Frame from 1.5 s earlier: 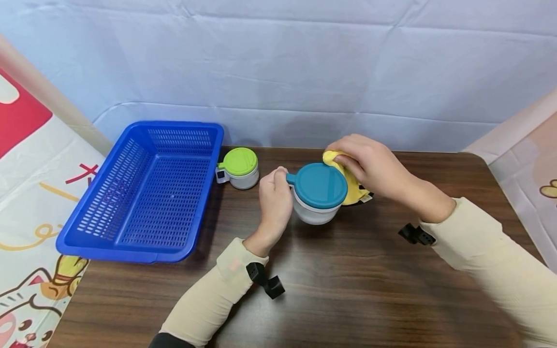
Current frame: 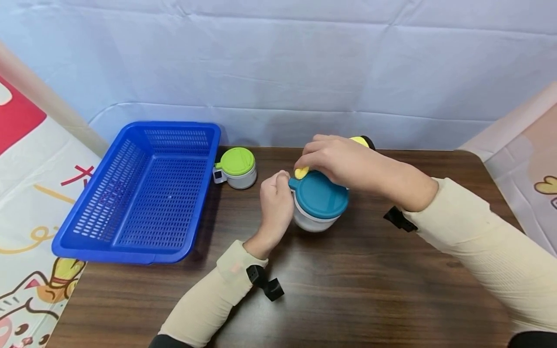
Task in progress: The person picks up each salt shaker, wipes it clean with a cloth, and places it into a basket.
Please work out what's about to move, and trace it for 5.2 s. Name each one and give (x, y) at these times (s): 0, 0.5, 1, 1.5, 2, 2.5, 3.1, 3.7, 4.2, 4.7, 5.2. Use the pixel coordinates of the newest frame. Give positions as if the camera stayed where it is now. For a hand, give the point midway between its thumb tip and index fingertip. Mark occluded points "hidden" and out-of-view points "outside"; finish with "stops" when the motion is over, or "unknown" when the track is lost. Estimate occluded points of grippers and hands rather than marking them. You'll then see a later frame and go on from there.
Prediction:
salt shaker with teal lid: (319, 201) (315, 196) (311, 192) (310, 191) (311, 191) (313, 191) (318, 194) (322, 199) (326, 201) (326, 202) (322, 198)
yellow cloth with black trim: (341, 160) (343, 173) (353, 179) (363, 189) (363, 203) (358, 202) (359, 192) (352, 180) (337, 169) (339, 166) (347, 171)
left hand: (292, 182) (286, 182) (280, 179) (280, 177) (281, 177) (285, 178) (289, 180) (292, 181) (297, 181) (298, 182) (293, 181)
right hand: (310, 172) (329, 158) (345, 160) (360, 170) (358, 187) (355, 182) (352, 167) (336, 161) (320, 164) (315, 171) (336, 152)

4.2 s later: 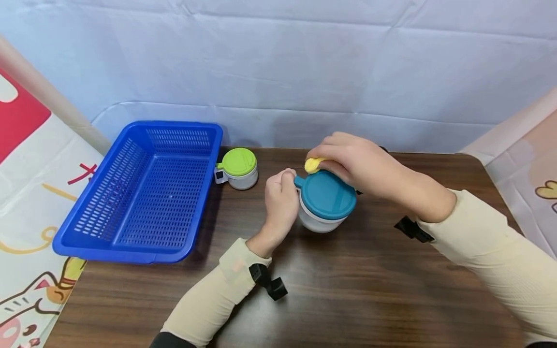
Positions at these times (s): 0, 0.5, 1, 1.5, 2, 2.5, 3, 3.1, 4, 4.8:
salt shaker with teal lid: (326, 202) (326, 203) (323, 199) (319, 196) (317, 193) (319, 193) stops
yellow cloth with black trim: (338, 170) (339, 167) (348, 173) (364, 171) (379, 175) (386, 175) (370, 178) (367, 177) (364, 187) (368, 180)
right hand: (321, 165) (315, 172) (337, 154) (357, 139) (368, 147) (351, 158) (324, 196) (322, 198) (324, 190) (330, 168)

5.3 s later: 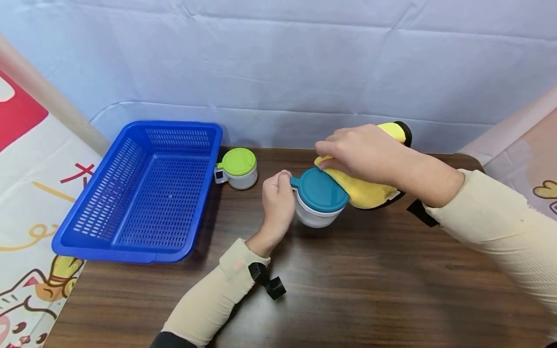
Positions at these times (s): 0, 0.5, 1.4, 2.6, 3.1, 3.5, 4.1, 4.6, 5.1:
yellow cloth with black trim: (367, 177) (383, 169) (403, 188) (365, 193) (357, 196) (357, 196) (359, 190) (364, 179) (368, 172)
right hand: (334, 165) (350, 165) (364, 195) (331, 204) (322, 204) (320, 198) (319, 190) (325, 176) (331, 167)

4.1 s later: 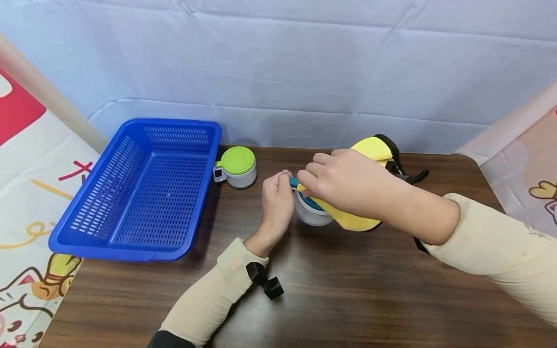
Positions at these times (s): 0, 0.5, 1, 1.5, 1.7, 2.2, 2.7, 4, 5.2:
yellow cloth with black trim: (359, 189) (363, 179) (368, 171) (381, 158) (386, 158) (394, 161) (399, 173) (381, 195) (359, 191)
left hand: (295, 183) (296, 184) (296, 184) (289, 181) (289, 180) (286, 179) (284, 177) (290, 177) (296, 181)
right hand: (319, 189) (325, 175) (331, 166) (349, 160) (355, 159) (359, 165) (367, 180) (346, 219) (322, 196)

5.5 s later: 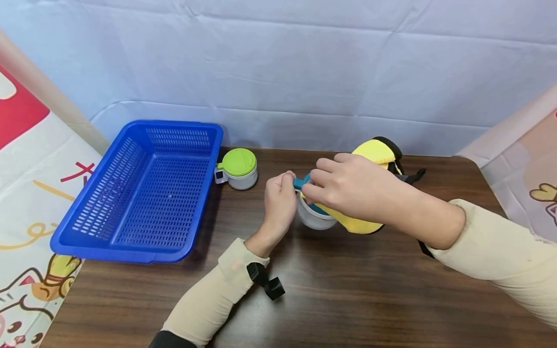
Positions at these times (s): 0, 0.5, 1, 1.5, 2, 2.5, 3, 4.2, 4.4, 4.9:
salt shaker with teal lid: (321, 203) (323, 202) (324, 202) (326, 202) (324, 201) (320, 198) (312, 195) (307, 187) (312, 184) (331, 161)
yellow cloth with black trim: (361, 191) (368, 183) (368, 178) (371, 174) (380, 169) (387, 173) (412, 189) (414, 238) stops
left hand: (297, 184) (298, 186) (299, 186) (299, 186) (295, 184) (291, 183) (284, 180) (279, 173) (282, 168) (298, 146)
right hand: (326, 189) (332, 177) (335, 174) (334, 169) (350, 163) (363, 157) (388, 171) (396, 212) stops

